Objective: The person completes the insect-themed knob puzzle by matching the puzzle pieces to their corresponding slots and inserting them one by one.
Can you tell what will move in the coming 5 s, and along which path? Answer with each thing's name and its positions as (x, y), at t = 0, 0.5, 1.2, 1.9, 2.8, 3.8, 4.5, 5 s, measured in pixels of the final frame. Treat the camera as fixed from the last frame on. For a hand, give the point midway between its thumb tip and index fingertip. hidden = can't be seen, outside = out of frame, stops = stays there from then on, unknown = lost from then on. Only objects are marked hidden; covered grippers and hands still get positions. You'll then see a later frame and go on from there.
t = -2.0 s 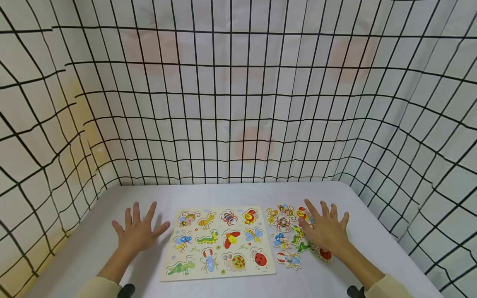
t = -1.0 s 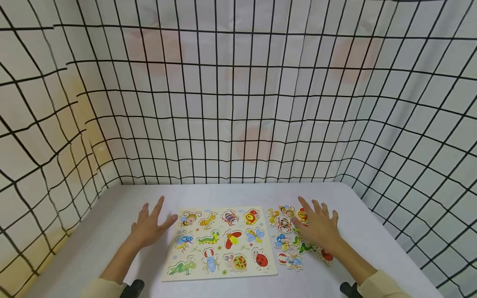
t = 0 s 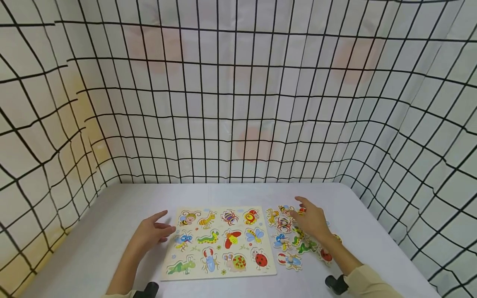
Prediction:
blue-winged bee puzzle piece: (286, 210) (286, 210) (286, 210) (284, 209) (285, 209) (284, 209) (277, 209) (271, 207)
left hand: (174, 220) (177, 228) stops
right hand: (296, 203) (293, 200) (289, 206) (288, 208) (288, 208) (287, 205) (281, 205) (274, 205)

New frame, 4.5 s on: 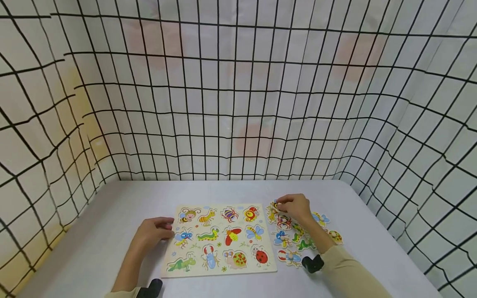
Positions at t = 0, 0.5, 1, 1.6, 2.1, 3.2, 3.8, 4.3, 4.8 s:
blue-winged bee puzzle piece: (277, 206) (271, 205) (254, 204) (227, 205) (211, 207) (186, 215) stops
right hand: (281, 203) (274, 202) (258, 202) (231, 204) (215, 207) (193, 214) (190, 215) stops

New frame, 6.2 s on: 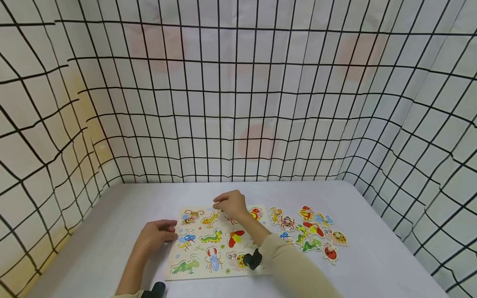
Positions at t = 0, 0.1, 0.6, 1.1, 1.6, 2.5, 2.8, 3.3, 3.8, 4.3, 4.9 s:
yellow ant puzzle piece: (277, 215) (277, 215) (277, 215) (277, 215) (277, 215) (276, 215) (276, 215) (275, 215) (274, 214) (268, 214) (245, 216)
right hand: (218, 203) (222, 201) (240, 197) (258, 198) (275, 204) (279, 211) (279, 212) (279, 212) (278, 210) (270, 208) (244, 210)

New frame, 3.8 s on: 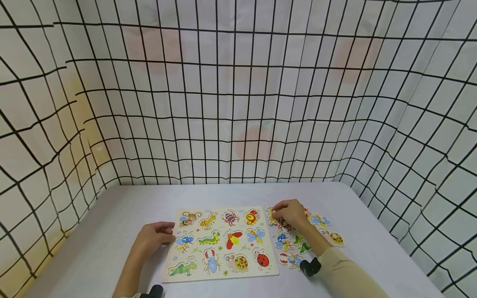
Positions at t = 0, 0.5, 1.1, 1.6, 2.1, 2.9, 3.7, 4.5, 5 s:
yellow ant puzzle piece: (272, 215) (266, 216) (243, 217) (227, 221) (222, 221) (221, 221) (219, 220) (206, 221) (205, 222)
right hand: (276, 211) (268, 210) (241, 212) (225, 216) (221, 219) (220, 218) (221, 219) (209, 220) (207, 221)

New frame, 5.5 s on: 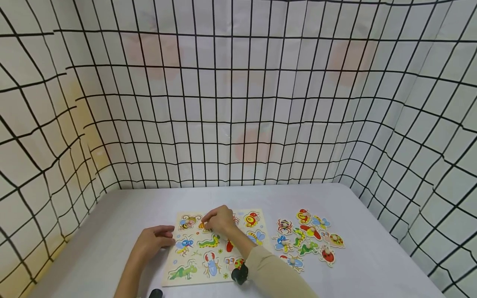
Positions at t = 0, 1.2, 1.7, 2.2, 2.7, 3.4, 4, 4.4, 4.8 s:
right hand: (207, 223) (209, 224) (218, 219) (233, 212) (250, 208) (271, 211) (283, 220) (286, 224) (287, 224)

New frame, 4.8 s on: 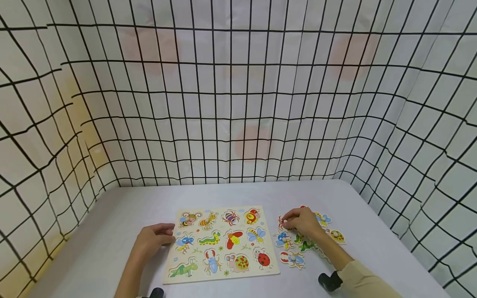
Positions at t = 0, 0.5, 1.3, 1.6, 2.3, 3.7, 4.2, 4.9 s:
striped spider puzzle piece: (285, 223) (284, 223) (276, 217) (267, 216) (245, 216) (230, 218) stops
right hand: (287, 221) (286, 221) (278, 215) (269, 214) (247, 214) (234, 216) stops

